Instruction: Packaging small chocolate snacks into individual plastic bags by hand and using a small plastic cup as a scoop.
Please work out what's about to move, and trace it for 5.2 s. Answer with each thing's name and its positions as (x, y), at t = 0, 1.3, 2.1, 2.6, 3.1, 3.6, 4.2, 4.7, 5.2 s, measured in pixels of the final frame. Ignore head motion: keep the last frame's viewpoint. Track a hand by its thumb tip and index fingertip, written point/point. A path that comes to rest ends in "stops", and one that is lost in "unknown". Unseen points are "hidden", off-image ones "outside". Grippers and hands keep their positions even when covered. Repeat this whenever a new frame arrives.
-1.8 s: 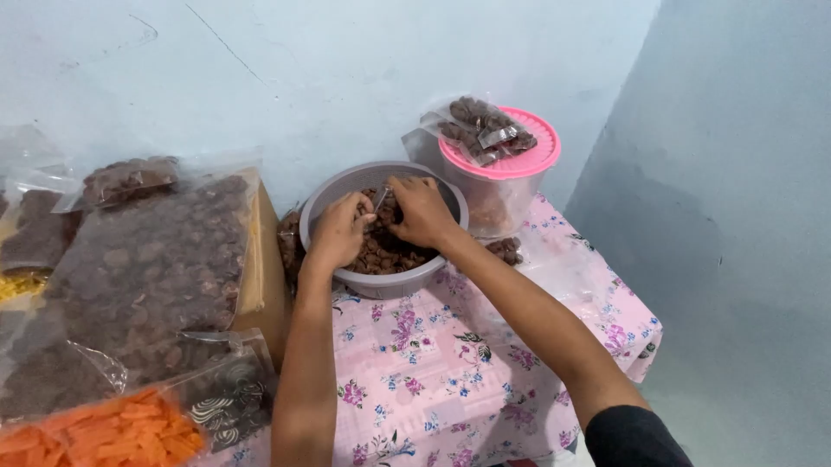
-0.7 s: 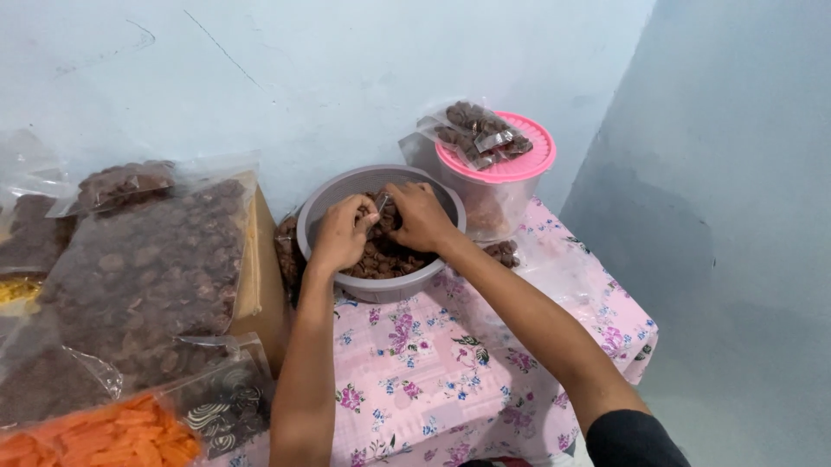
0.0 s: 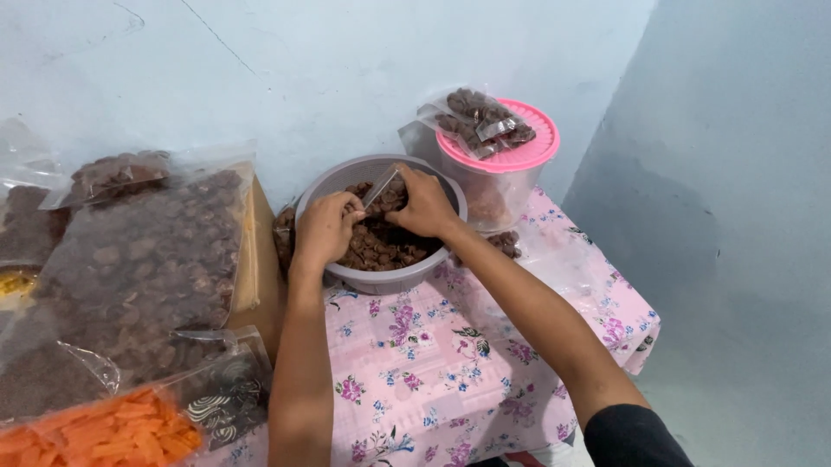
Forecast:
small clear bag of chocolate snacks: (387, 198) (387, 204) (390, 204) (382, 193) hidden hidden (285, 175) (282, 169) (282, 169)
left hand: (361, 214)/(362, 214) (374, 202)/(372, 205) (378, 193)/(380, 200) (376, 174)/(370, 176) (246, 178)/(212, 166) (341, 184)/(336, 177) (398, 243)/(394, 248) (397, 229)/(378, 206) (391, 235)/(381, 214)
right hand: (380, 213)/(389, 166) (380, 221)/(390, 190) (391, 218)/(385, 183) (389, 209)/(376, 169) (139, 102)/(140, 51) unknown

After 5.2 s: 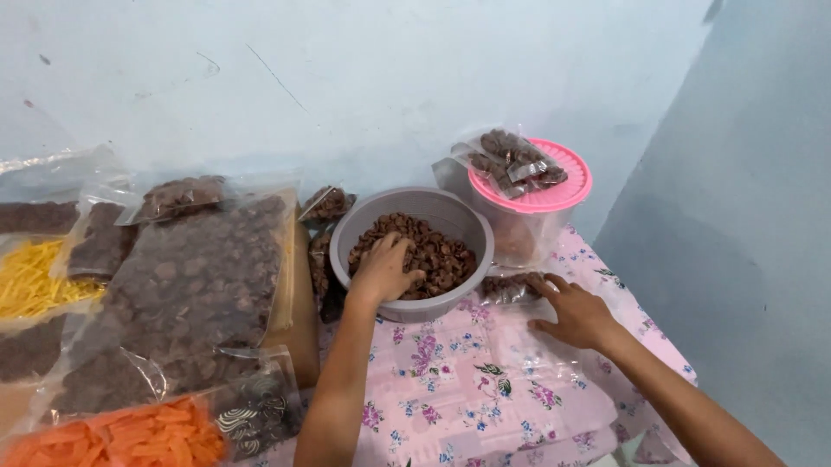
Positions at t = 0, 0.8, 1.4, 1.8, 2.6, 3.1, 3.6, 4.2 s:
small clear plastic bag: hidden (570, 293) (560, 283) (508, 236) (414, 229) (392, 215) (391, 222) (384, 218)
left hand: (422, 271)/(413, 247) (415, 246)/(407, 230) (413, 247)/(405, 231) (451, 280)/(430, 206) (421, 247)/(416, 185) (408, 228)/(384, 177) (403, 234)/(388, 180) (392, 232)/(373, 183)
right hand: (534, 325)/(531, 283) (558, 311)/(574, 273) (585, 289)/(585, 282) (550, 257)/(558, 252) (422, 226)/(412, 214) (411, 251)/(419, 237) (399, 303)/(410, 284) (418, 254)/(418, 248)

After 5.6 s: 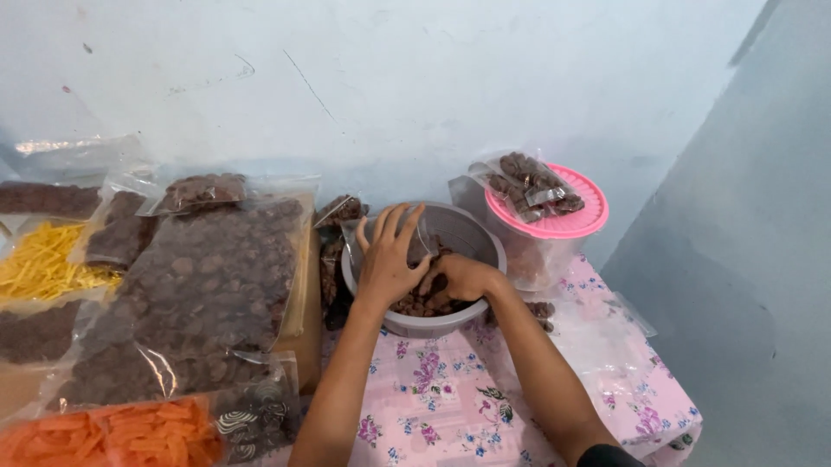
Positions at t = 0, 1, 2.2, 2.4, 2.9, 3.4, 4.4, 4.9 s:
left hand: (427, 256)/(424, 206) (421, 260)/(418, 212) (442, 273)/(427, 217) (442, 275)/(428, 219) (441, 274)/(427, 220) (434, 249)/(409, 205) (421, 263)/(419, 216) (421, 264)/(421, 218)
right hand: (423, 309)/(420, 293) (436, 246)/(444, 237) (435, 237)/(447, 223) (438, 237)/(443, 224) (446, 233)/(438, 217) (423, 301)/(430, 284) (450, 224)/(450, 217) (436, 233)/(437, 220)

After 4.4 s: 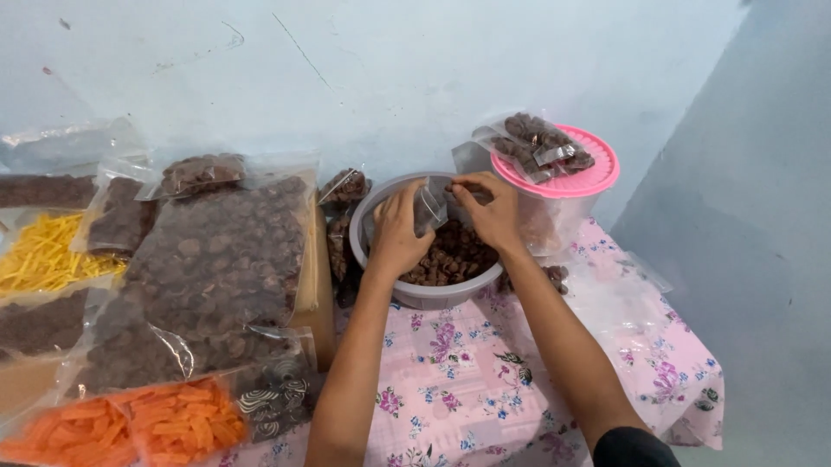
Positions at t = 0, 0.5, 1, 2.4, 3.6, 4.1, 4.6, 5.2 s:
small clear plastic bag: (430, 209) (429, 210) (429, 210) (431, 214) (429, 210) (429, 208) (406, 205) (419, 204)
left hand: (429, 226)/(424, 178) (429, 227)/(426, 180) (431, 227)/(428, 181) (456, 230)/(428, 169) (449, 230)/(426, 175) (449, 225)/(424, 173) (417, 194)/(395, 170) (428, 221)/(418, 171)
right hand: (456, 185)/(456, 177) (443, 194)/(443, 180) (449, 194)/(443, 181) (445, 228)/(447, 230) (444, 194)/(440, 179) (448, 189)/(444, 183) (427, 268)/(436, 253) (431, 261)/(431, 249)

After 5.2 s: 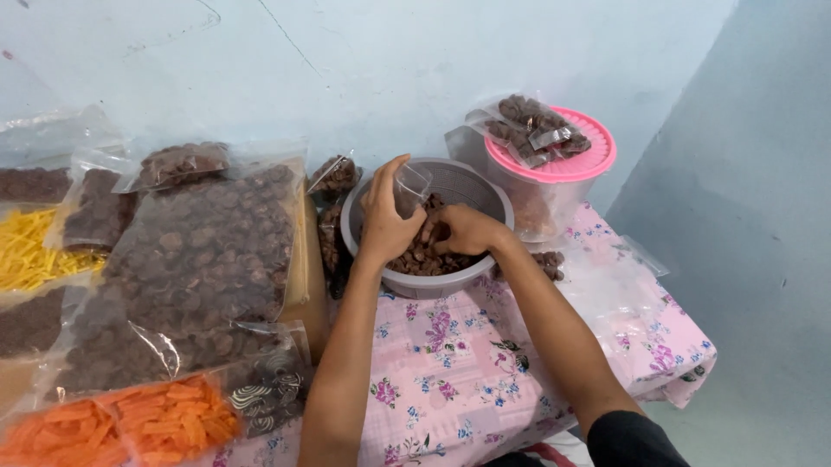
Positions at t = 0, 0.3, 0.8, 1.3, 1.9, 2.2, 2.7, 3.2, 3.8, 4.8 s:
small clear plastic bag: (410, 191) (410, 193) (421, 198) (424, 198) (430, 205) (429, 203) (426, 203) (423, 195) (429, 207) (428, 196)
left hand: (420, 208)/(408, 156) (416, 210)/(402, 169) (423, 218)/(413, 171) (428, 216)/(412, 167) (444, 231)/(426, 174) (439, 226)/(425, 176) (440, 219)/(422, 174) (449, 208)/(413, 163) (446, 227)/(432, 163) (457, 209)/(423, 153)
right hand: (424, 249)/(424, 237) (430, 211)/(433, 206) (439, 176)/(429, 166) (435, 183)/(443, 143) (434, 188)/(452, 167) (436, 196)/(437, 156) (446, 193)/(423, 158) (448, 177)/(451, 168) (429, 257)/(423, 237) (431, 252)/(432, 242)

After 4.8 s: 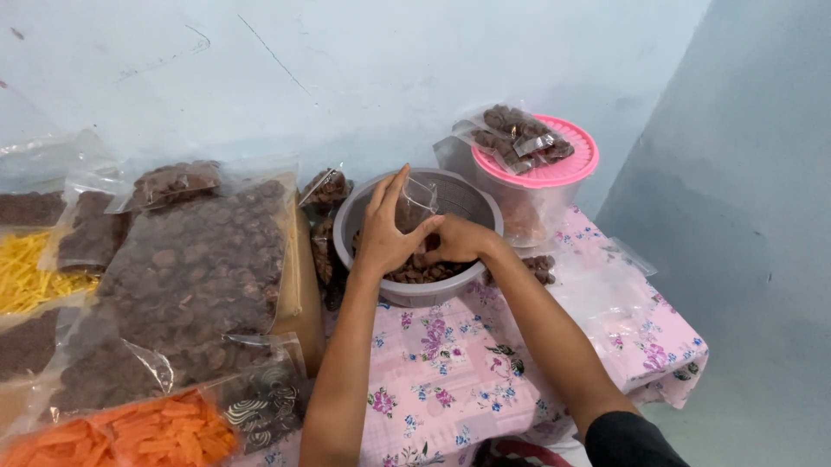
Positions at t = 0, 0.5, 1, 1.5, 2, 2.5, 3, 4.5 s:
right hand: (421, 261)/(421, 251) (423, 278)/(419, 261) (424, 237)/(418, 234) (435, 182)/(429, 183) (429, 187)/(419, 184) (421, 233)/(420, 224) (418, 287)/(415, 260) (435, 198)/(433, 187)

